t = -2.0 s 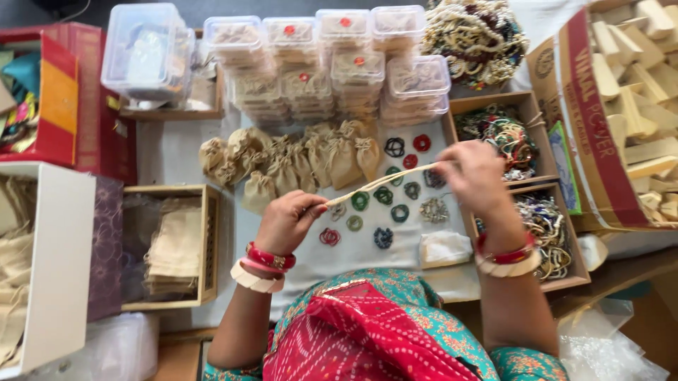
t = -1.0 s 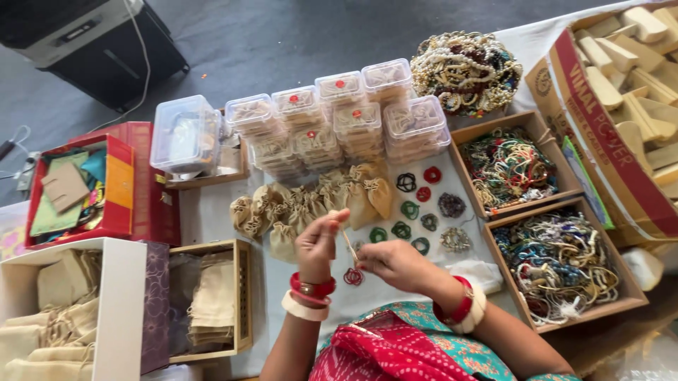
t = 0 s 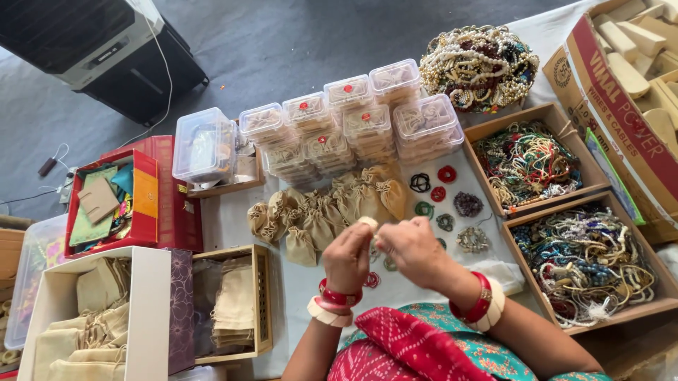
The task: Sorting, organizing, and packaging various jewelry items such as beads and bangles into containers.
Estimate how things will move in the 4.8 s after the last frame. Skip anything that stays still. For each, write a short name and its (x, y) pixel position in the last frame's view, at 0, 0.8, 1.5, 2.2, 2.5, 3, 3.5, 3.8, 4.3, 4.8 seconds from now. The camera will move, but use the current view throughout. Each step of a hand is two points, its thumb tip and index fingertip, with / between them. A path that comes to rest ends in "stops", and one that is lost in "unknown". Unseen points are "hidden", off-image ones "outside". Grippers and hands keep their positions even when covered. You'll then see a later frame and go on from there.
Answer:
cream bead strand: (369, 224) (384, 240) (403, 246) (477, 238) (465, 271) (461, 264) (448, 261) (451, 263) (448, 270) (448, 270)
left hand: (364, 232)/(364, 221) (371, 239)/(379, 246) (396, 246)/(393, 253) (395, 245)/(395, 242) (397, 247)/(397, 246) (390, 249)/(389, 248) (375, 260)/(373, 260) (371, 266)/(371, 266) (320, 260)/(317, 260) (227, 308)/(213, 300)
right hand: (378, 244)/(386, 245) (380, 250)/(375, 219) (397, 254)/(395, 238) (482, 236)/(482, 230) (462, 264)/(464, 261) (488, 267)/(486, 252) (445, 273)/(456, 249) (444, 272)/(455, 249) (456, 274)/(465, 256) (402, 275)/(398, 262)

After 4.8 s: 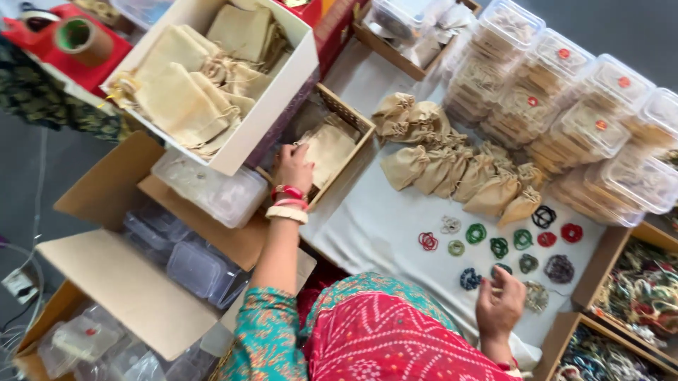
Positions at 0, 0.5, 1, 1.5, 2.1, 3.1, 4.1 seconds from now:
small clear zip bag: hidden hidden (318, 102) (396, 173) (489, 257) (454, 250) (442, 243)
left hand: (313, 165)/(308, 147) (327, 118)/(321, 103) (307, 108)/(310, 109) (383, 158)/(386, 159) (357, 130)/(355, 128) (451, 261)/(455, 224) (450, 252)/(448, 235)
right hand: (488, 279)/(498, 269) (458, 260)/(467, 249) (443, 256)/(449, 246) (430, 233)/(434, 220) (502, 270)/(499, 268) (467, 266)/(475, 252) (482, 249)/(489, 235)

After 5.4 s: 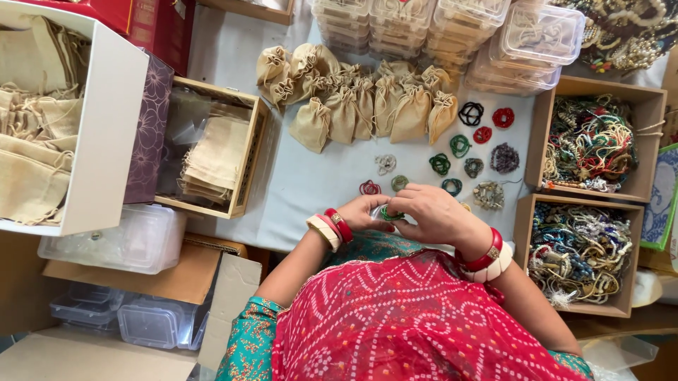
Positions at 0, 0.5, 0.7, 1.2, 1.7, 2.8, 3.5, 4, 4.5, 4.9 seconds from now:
green bead coil: (390, 213) (389, 215) (393, 214) (417, 167) (414, 175) (414, 181) (410, 185) (369, 188) (339, 189) (299, 186)
small clear zip bag: (383, 213) (387, 215) (391, 214) (416, 174) (414, 183) (415, 176) (411, 177) (400, 176) (344, 177) (301, 174)
left hand: (391, 229)/(399, 212) (396, 232)/(407, 217) (396, 227)/(412, 205) (405, 189)/(419, 162) (406, 174)/(419, 168) (395, 157)/(414, 152) (405, 171)/(408, 157) (403, 182)/(402, 156) (335, 177)/(335, 168) (261, 152)/(255, 144)
right hand: (397, 226)/(395, 217) (407, 234)/(391, 217) (399, 236)/(395, 215) (417, 183)/(427, 166) (421, 183)/(426, 176) (434, 176)/(437, 165) (430, 173)/(432, 170) (417, 177)/(419, 171) (405, 171)/(408, 155) (412, 174)/(414, 161)

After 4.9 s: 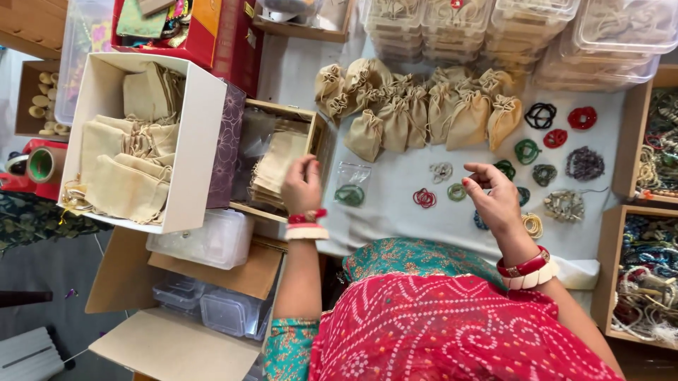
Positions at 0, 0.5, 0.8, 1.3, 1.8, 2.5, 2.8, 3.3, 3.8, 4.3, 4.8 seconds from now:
dark green bead coil: (504, 169) (504, 169) (504, 169) (504, 169) (504, 169) (504, 169) (504, 169) (504, 167) (502, 175) (481, 182) (471, 197)
small clear zip bag: hidden hidden hidden (258, 143) (426, 189) (430, 205) (436, 205) (437, 200) (430, 200) (429, 200) (439, 200)
left hand: (316, 163)/(311, 156) (296, 173)/(283, 157) (265, 143)/(264, 135) (263, 136)/(262, 141) (409, 169)/(414, 173) (442, 218)/(431, 198) (452, 226)/(440, 185) (443, 211)/(442, 186) (440, 206)/(431, 197) (442, 208)/(433, 186) (447, 205)/(447, 182)
right hand: (465, 181)/(467, 168) (462, 188)/(461, 177) (460, 191)/(459, 181) (462, 190)/(459, 181) (439, 193)/(423, 191) (433, 203)/(442, 212) (438, 201)/(454, 212) (495, 183)/(506, 169) (497, 189)/(506, 183) (487, 191)/(490, 189) (484, 203)/(478, 196)

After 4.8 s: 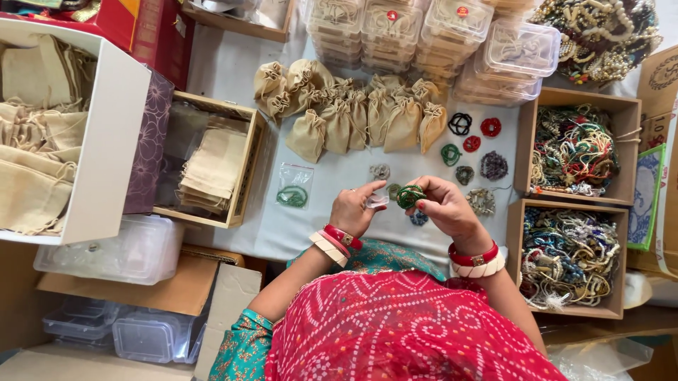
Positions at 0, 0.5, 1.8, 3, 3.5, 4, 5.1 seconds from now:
dark green bead coil: (409, 196) (390, 205) (387, 194) (388, 198) (383, 198) (384, 196) (390, 203)
left hand: (384, 204)/(384, 181) (391, 210)/(386, 175) (395, 204)/(395, 174) (381, 195)/(386, 191) (377, 190)/(381, 188) (376, 189)/(380, 187) (384, 203)/(384, 193)
right hand: (419, 201)/(414, 195) (398, 209)/(394, 195) (399, 200)/(404, 187) (396, 206)/(396, 187) (395, 198)/(401, 188) (398, 195)/(404, 189) (405, 188)/(404, 189)

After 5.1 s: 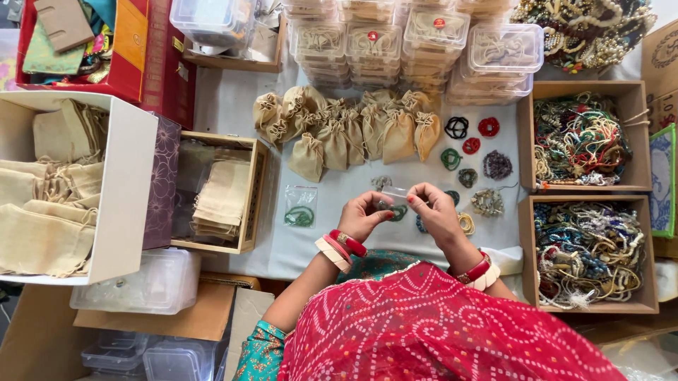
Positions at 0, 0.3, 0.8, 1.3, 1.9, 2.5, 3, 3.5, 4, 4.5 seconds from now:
dark green bead coil: (395, 212) (395, 212) (387, 215) (304, 198) (289, 193) stops
small clear zip bag: (394, 202) (395, 201) (386, 209) (305, 193) (294, 185) stops
small clear zip bag: hidden hidden hidden hidden hidden hidden (217, 167) (377, 202) (397, 191) (402, 194)
left hand: (390, 213)/(390, 203) (390, 216)/(387, 204) (379, 214)/(380, 208) (294, 192)/(297, 187) (207, 167)/(201, 160) (202, 160)/(196, 163) (219, 159)/(217, 160) (381, 188)/(373, 196) (405, 195)/(391, 190) (400, 191)/(399, 188)
right hand: (409, 196)/(408, 197) (407, 196)/(406, 198) (395, 198)/(393, 197) (402, 196)/(400, 180) (410, 198)/(408, 186) (407, 200)/(406, 189) (410, 202)/(407, 193) (382, 210)/(381, 191) (405, 194)/(402, 190) (404, 197)/(408, 185)

